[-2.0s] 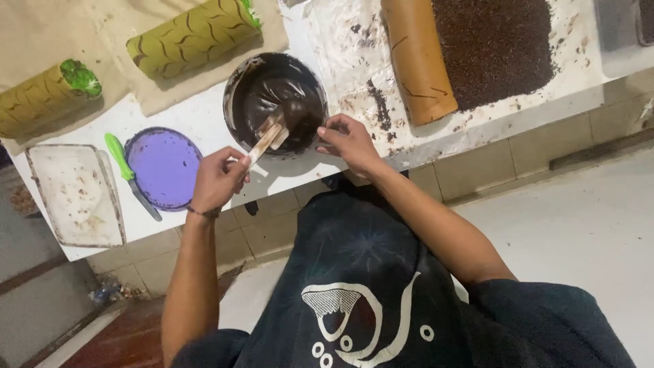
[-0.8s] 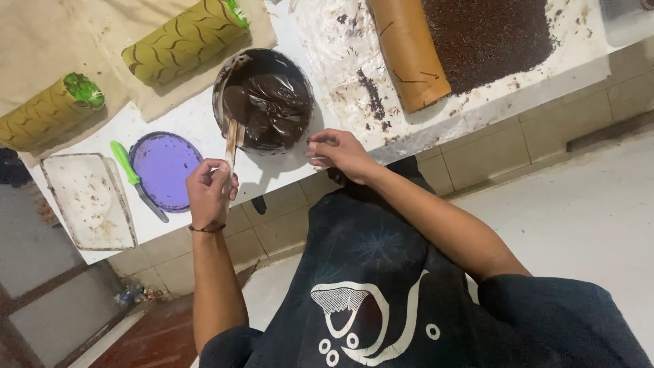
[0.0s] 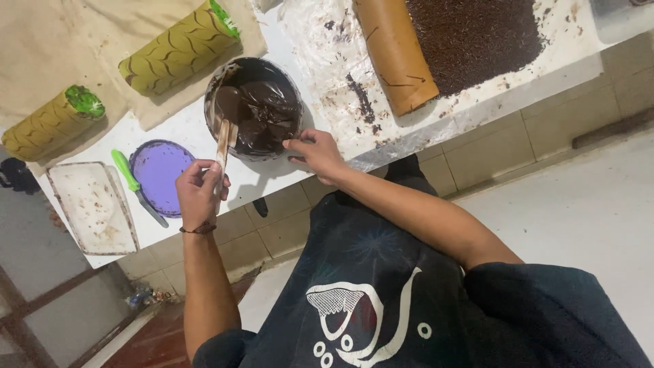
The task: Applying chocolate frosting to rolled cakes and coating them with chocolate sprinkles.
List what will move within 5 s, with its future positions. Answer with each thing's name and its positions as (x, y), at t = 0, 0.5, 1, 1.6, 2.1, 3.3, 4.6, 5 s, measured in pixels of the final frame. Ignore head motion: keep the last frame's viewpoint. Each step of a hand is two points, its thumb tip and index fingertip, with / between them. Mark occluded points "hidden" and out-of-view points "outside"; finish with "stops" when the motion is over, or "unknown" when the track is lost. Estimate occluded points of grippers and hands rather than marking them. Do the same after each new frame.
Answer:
chocolate-covered spatula with white handle: (226, 136) (229, 133) (334, 42) (367, 48) (359, 18) (384, 80) (379, 28) (363, 7)
left hand: (218, 164)/(222, 168) (221, 163)/(226, 166) (302, 72)/(298, 74) (327, 72)/(341, 65) (321, 42)/(334, 33) (336, 103)/(348, 99) (340, 59)/(349, 48) (329, 27)/(335, 18)
right hand: (283, 141)/(290, 144) (284, 148)/(293, 149) (342, 152)/(341, 153) (486, 170)/(483, 172) (496, 173)/(494, 175) (488, 196)/(490, 198) stops

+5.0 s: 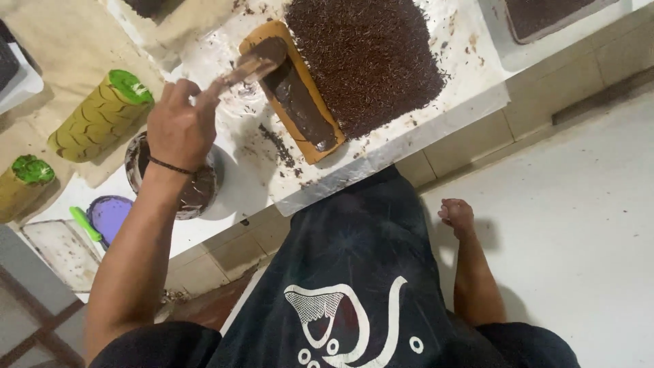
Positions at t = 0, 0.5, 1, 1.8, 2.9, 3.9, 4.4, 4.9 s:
chocolate-covered spatula with white handle: (245, 71) (277, 111) (210, 32) (295, 124) (320, 162) (242, 20) (263, 45) (313, 127)
left hand: (213, 98)/(217, 88) (236, 134)/(244, 127) (171, 54)/(181, 46) (268, 151)/(275, 141) (275, 188)/(297, 177) (214, 31)/(216, 21) (236, 69)/(232, 55) (276, 158)/(286, 147)
right hand: (443, 200)/(446, 202) (438, 199)/(442, 201) (441, 201)/(441, 206) (433, 195)/(437, 196) (436, 184)/(439, 186) (443, 192)/(444, 194) (437, 188)/(434, 189) (437, 186)/(440, 188)

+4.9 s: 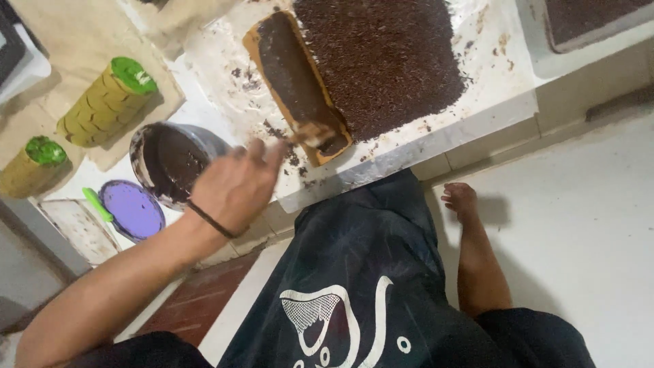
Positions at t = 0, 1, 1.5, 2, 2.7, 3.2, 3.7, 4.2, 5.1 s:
chocolate-covered spatula with white handle: (309, 134) (170, 196) (175, 202) (178, 189) (299, 170) (259, 100) (317, 174) (288, 111) (282, 93)
left hand: (268, 167)/(280, 153) (151, 222)/(164, 222) (159, 226)/(171, 215) (178, 227)/(182, 214) (279, 214)/(280, 204) (238, 139)/(238, 131) (282, 207)/(288, 197) (245, 139)/(256, 130) (242, 125)/(252, 118)
right hand: (448, 185)/(450, 186) (398, 211)/(406, 208) (407, 208)/(417, 206) (428, 183)/(438, 180) (540, 131)/(544, 130) (509, 154)/(513, 154) (473, 195)/(473, 197) (480, 197)/(479, 200) (480, 193)/(479, 195)

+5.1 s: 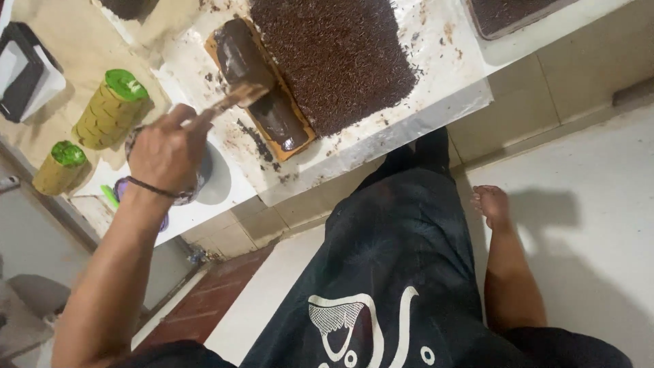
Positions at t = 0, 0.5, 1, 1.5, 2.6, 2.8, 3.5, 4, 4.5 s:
chocolate-covered spatula with white handle: (239, 96) (291, 180) (259, 176) (241, 131) (244, 132) (270, 169) (227, 122) (256, 133) (284, 179)
left hand: (202, 126)/(212, 120) (255, 208)/(268, 200) (238, 210)/(242, 202) (246, 170)/(238, 161) (262, 164)/(253, 152) (282, 202)/(276, 191) (247, 156)/(233, 144) (279, 174)/(262, 155) (305, 219)/(292, 200)
right hand: (474, 187)/(476, 189) (476, 181)/(482, 182) (496, 174)/(500, 174) (502, 153)/(514, 150) (499, 131)/(507, 129) (493, 124)/(505, 120) (503, 120)/(515, 117) (506, 118)/(512, 116) (519, 99)/(521, 100)

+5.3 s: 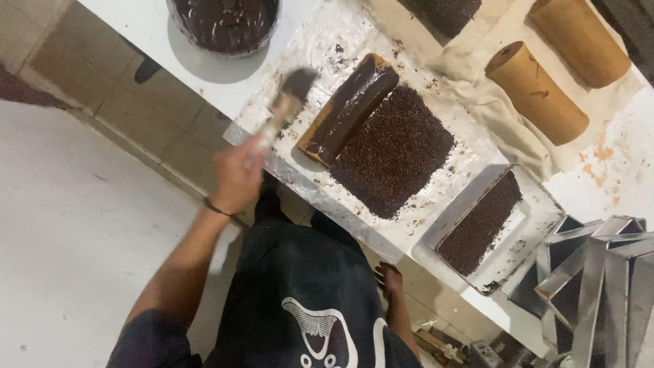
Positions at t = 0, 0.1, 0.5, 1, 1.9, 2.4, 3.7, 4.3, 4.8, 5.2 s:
chocolate-covered spatula with white handle: (283, 110) (239, 86) (216, 33) (214, 23) (282, 105) (273, 166) (285, 159) (280, 174) (266, 163) (265, 153)
left hand: (267, 151)/(265, 137) (216, 105)/(217, 99) (181, 36)/(181, 66) (192, 28)/(186, 45) (249, 119)/(256, 110) (233, 176)/(247, 168) (268, 186)/(270, 170) (260, 204)/(265, 185) (242, 195)/(253, 180) (240, 178)/(254, 165)
right hand: (382, 262)/(381, 263) (386, 263)/(384, 264) (365, 265)/(361, 262) (355, 265)/(348, 261) (357, 257)/(356, 258) (361, 265)/(362, 268) (377, 258)/(376, 258) (376, 262)/(378, 262) (370, 256)/(375, 258) (354, 265)/(358, 268)

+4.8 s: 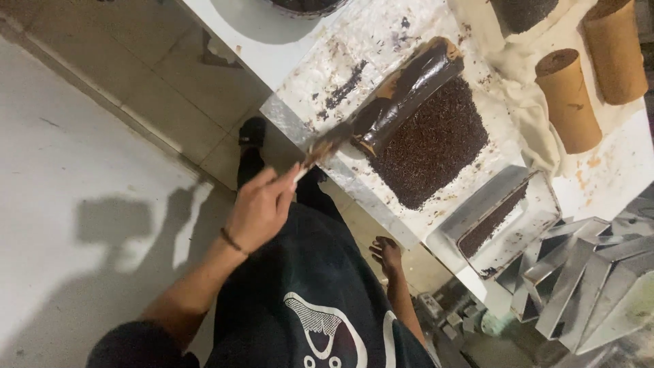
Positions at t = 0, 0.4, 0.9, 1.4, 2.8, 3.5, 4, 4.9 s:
chocolate-covered spatula with white handle: (320, 153) (316, 141) (365, 127) (355, 87) (332, 128) (364, 70) (385, 72) (396, 45)
left hand: (292, 189)/(301, 171) (287, 168)/(300, 152) (329, 136)/(343, 128) (323, 113)/(333, 99) (300, 162)/(307, 144) (319, 104)/(336, 93) (356, 105)/(365, 87) (378, 70)/(384, 52)
right hand: (378, 237)/(378, 238) (361, 245)/(362, 246) (358, 245)/(356, 245) (347, 254)/(347, 258) (353, 237)/(352, 237) (352, 239)/(351, 241) (323, 264)/(320, 263) (329, 262)/(326, 261)

